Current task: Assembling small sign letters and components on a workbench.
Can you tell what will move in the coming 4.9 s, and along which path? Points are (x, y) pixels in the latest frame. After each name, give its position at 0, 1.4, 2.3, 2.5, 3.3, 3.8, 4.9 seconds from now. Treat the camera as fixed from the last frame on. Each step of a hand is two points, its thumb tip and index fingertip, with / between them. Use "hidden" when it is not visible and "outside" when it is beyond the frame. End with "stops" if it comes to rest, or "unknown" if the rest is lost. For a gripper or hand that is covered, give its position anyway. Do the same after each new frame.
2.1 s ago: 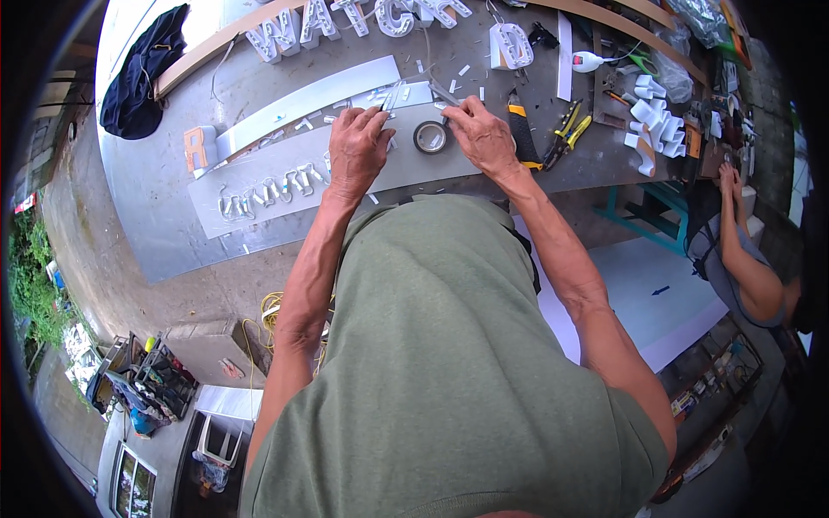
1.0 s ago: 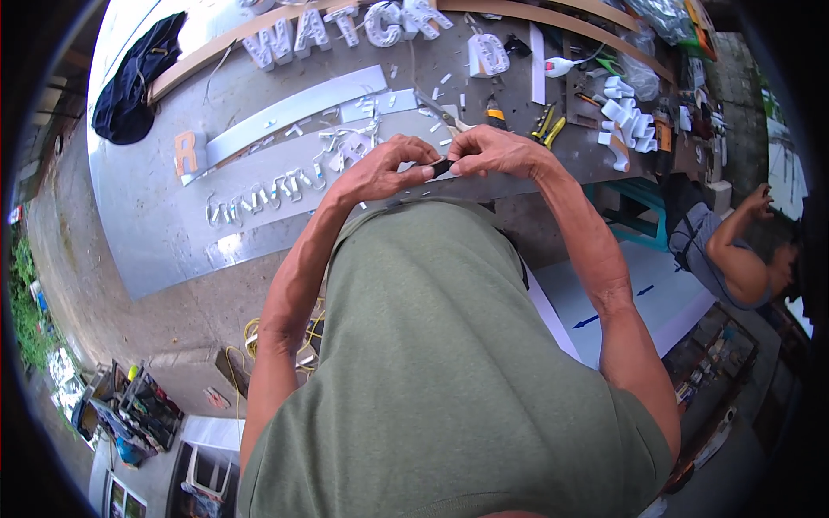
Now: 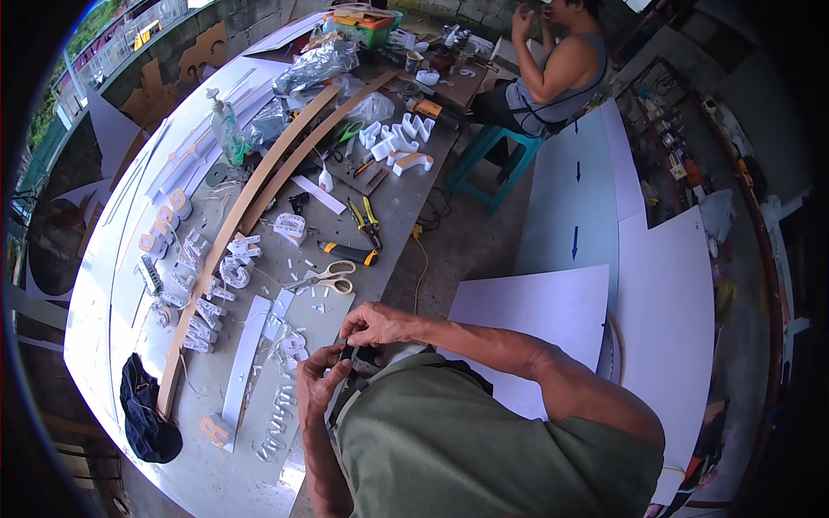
black electrical tape roll: (342, 357) (318, 356) (332, 355) (330, 352) (410, 338) (423, 227) (428, 165)
left hand: (350, 365)/(346, 354) (326, 358)/(325, 363) (340, 346)/(332, 340) (341, 345)/(329, 334) (429, 329)/(405, 302) (440, 202)/(419, 196) (444, 149)/(428, 150)
right hand: (350, 343)/(345, 340) (315, 339)/(309, 336) (316, 313)/(313, 313) (315, 304)/(313, 303) (406, 301)/(401, 302) (413, 195)/(409, 200) (438, 159)/(435, 166)

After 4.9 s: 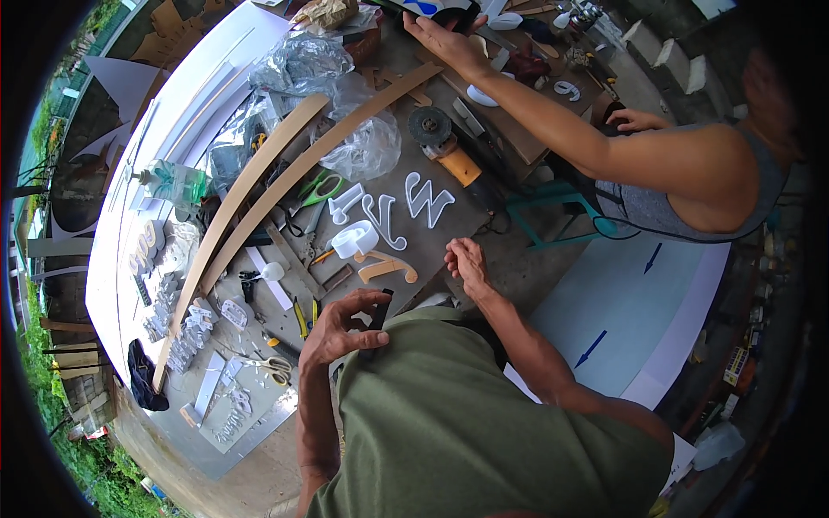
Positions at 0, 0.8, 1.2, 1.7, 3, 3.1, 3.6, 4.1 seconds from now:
black electrical tape roll: (372, 333) (379, 328) (383, 324) (381, 316) (375, 308) stops
left hand: (387, 343)/(388, 301) (395, 333)/(393, 292) (397, 328)/(396, 289) (396, 318)/(392, 278) (388, 307)/(386, 270) stops
right hand: (447, 241)/(441, 248) (460, 240)/(451, 245) (473, 268)/(462, 269) (463, 275)/(455, 274) (513, 251)/(481, 247) (510, 255)/(479, 249) (512, 256)/(492, 241) (502, 265)/(497, 244)

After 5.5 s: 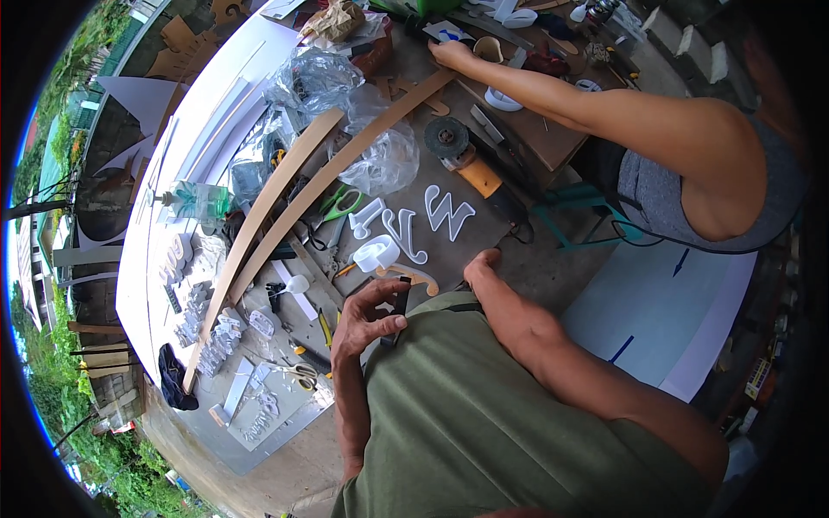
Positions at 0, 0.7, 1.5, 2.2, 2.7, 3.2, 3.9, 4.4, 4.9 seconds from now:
black electrical tape roll: (392, 324) (394, 322) (393, 320) (396, 318) (384, 308) (379, 297) (374, 269) (379, 266) (381, 268)
left hand: (407, 324)/(405, 287) (408, 323)/(409, 287) (408, 321)/(411, 287) (410, 320)/(412, 285) (392, 301)/(392, 270) (388, 290)/(389, 266) (383, 262)/(388, 248) (388, 262)/(394, 247) (389, 261)/(396, 250)

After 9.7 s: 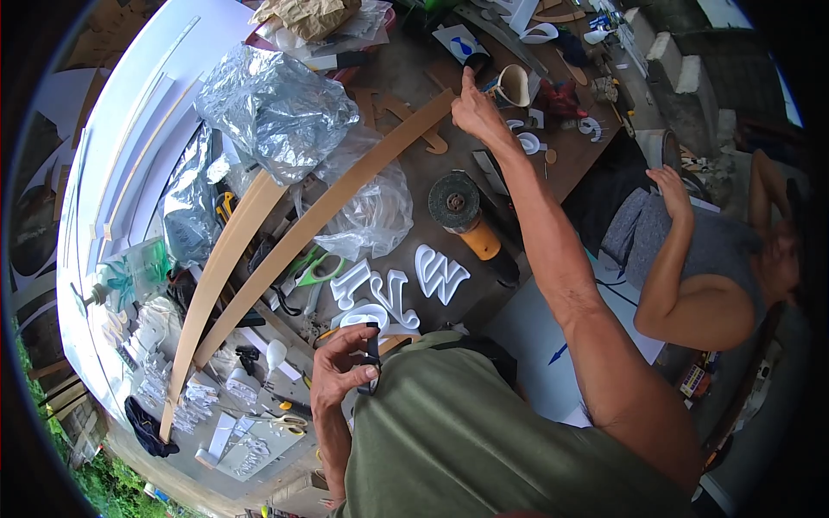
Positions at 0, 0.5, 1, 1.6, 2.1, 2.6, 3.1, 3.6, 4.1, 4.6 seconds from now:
black electrical tape roll: (368, 374) (368, 372) (371, 371) (374, 387) (397, 416) (390, 435) (351, 466) (333, 480) (308, 489) (295, 493)
left hand: (378, 373)/(372, 332) (379, 372)/(373, 332) (382, 372)/(375, 332) (386, 387)/(375, 348) (405, 417)/(390, 371) (399, 436)/(384, 393) (357, 470)/(339, 428) (336, 484)/(312, 445) (309, 493)/(282, 460) (299, 497)/(261, 467)
right hand: (458, 100)/(471, 70) (458, 89)/(471, 58) (464, 96)/(471, 67) (437, 345)/(437, 344) (468, 320)/(467, 323) (443, 295)/(430, 301) (437, 289)/(423, 284) (452, 283)/(443, 277) (363, 382)/(362, 376) (300, 406)/(297, 398)

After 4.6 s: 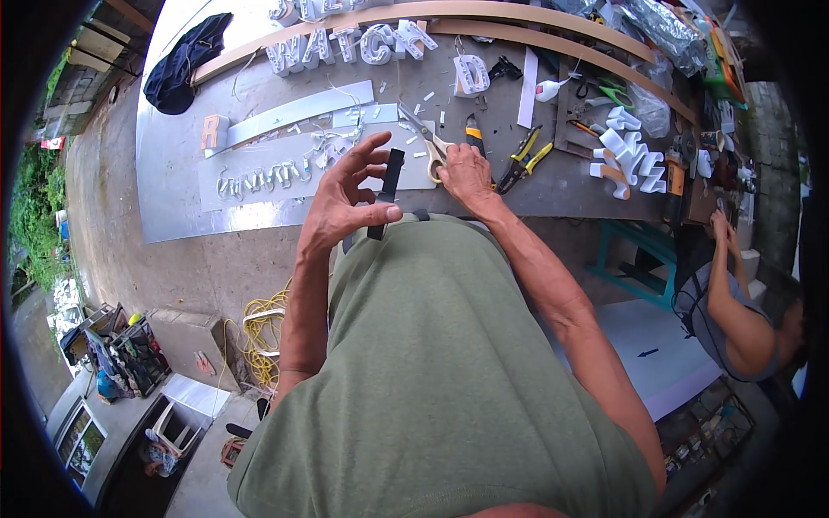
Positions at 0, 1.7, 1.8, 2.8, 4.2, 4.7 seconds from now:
black electrical tape roll: (380, 216) (400, 185) (400, 185) (400, 189) (441, 165) hidden
cream-handled scissors: (431, 140) (474, 179) (474, 179) (475, 185) (507, 142) (505, 136)
left hand: (402, 216)/(386, 137) (423, 186)/(427, 97) (423, 186)/(427, 97) (426, 191)/(431, 100) (441, 172)/(442, 110) (392, 158)/(415, 135)
right hand: (441, 169)/(451, 157) (508, 209)/(490, 200) (509, 208)/(490, 200) (499, 214)/(492, 207) (504, 166)/(513, 159) (508, 154)/(510, 151)

